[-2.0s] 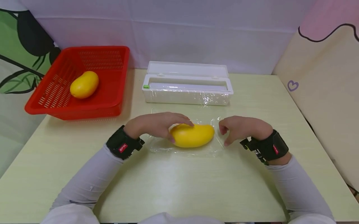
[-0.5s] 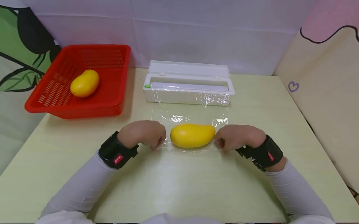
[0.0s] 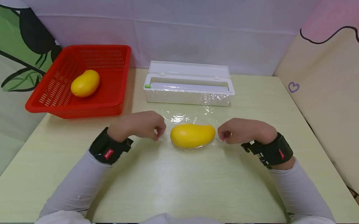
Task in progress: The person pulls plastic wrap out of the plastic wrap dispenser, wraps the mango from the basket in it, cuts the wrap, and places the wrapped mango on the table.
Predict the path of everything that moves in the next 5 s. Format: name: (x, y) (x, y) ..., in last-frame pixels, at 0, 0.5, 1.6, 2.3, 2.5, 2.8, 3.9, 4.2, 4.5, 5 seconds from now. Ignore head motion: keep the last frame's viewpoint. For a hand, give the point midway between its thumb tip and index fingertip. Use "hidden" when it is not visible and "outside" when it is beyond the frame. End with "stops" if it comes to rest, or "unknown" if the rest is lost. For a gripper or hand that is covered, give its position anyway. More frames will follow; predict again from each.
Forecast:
yellow mango: (192, 136) (193, 135) (194, 126) (194, 122) (194, 122) (194, 122) (194, 116) (195, 114) (194, 112) (194, 111)
clear plastic wrap sheet: (191, 120) (192, 121) (193, 119) (192, 117) (193, 117) (194, 117) (193, 111) (194, 110) stops
left hand: (154, 139) (170, 130) (167, 115) (159, 109) (160, 108) (172, 114) (178, 114) stops
right hand: (221, 140) (215, 134) (208, 119) (206, 119) (206, 119) (206, 119) (200, 115) (198, 115) stops

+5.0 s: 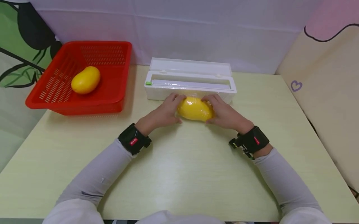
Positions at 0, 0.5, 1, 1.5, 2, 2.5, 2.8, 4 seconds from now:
yellow mango: (195, 109) (196, 107) (196, 112) (195, 105) (196, 102) stops
clear plastic wrap sheet: (195, 106) (195, 104) (195, 108) (195, 102) (196, 100) stops
left hand: (180, 110) (180, 109) (180, 109) (179, 99) (181, 97) (184, 102) (182, 101) (179, 101)
right hand: (198, 112) (199, 108) (198, 109) (197, 108) (199, 103) stops

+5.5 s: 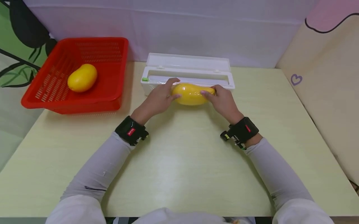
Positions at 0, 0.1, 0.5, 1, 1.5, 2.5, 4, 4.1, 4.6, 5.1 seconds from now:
left hand: (175, 91) (176, 91) (175, 92) (175, 93) (175, 92) (176, 93) (174, 93) (174, 92) (171, 89) (149, 75)

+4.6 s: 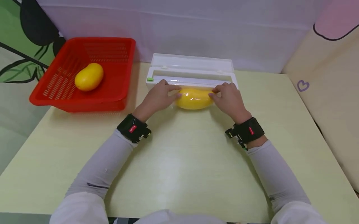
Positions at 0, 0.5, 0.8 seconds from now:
clear plastic wrap sheet: (194, 95) (190, 95) (184, 96)
left hand: (175, 91) (153, 77) (150, 78)
right hand: (205, 95) (202, 92) (185, 90)

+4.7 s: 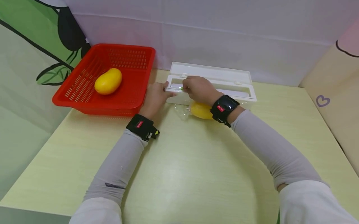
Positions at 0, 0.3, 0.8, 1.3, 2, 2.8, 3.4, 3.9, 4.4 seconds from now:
green slide cutter: hidden (183, 88) (185, 88) (187, 89) (197, 90) (202, 92) (204, 92) (207, 92) (209, 92)

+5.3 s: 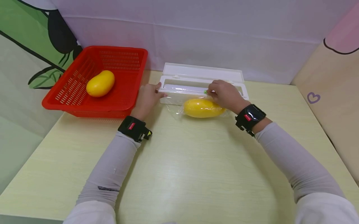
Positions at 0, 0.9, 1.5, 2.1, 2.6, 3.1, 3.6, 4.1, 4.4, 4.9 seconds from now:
green slide cutter: (206, 92) (216, 93) (222, 93) (224, 94) (225, 94) (227, 94) (229, 94) (231, 94) (233, 95) (238, 95)
right hand: (203, 95) (213, 96) (219, 96) (220, 97) (222, 97) (223, 97) (226, 97) (228, 97) (230, 97) (236, 98)

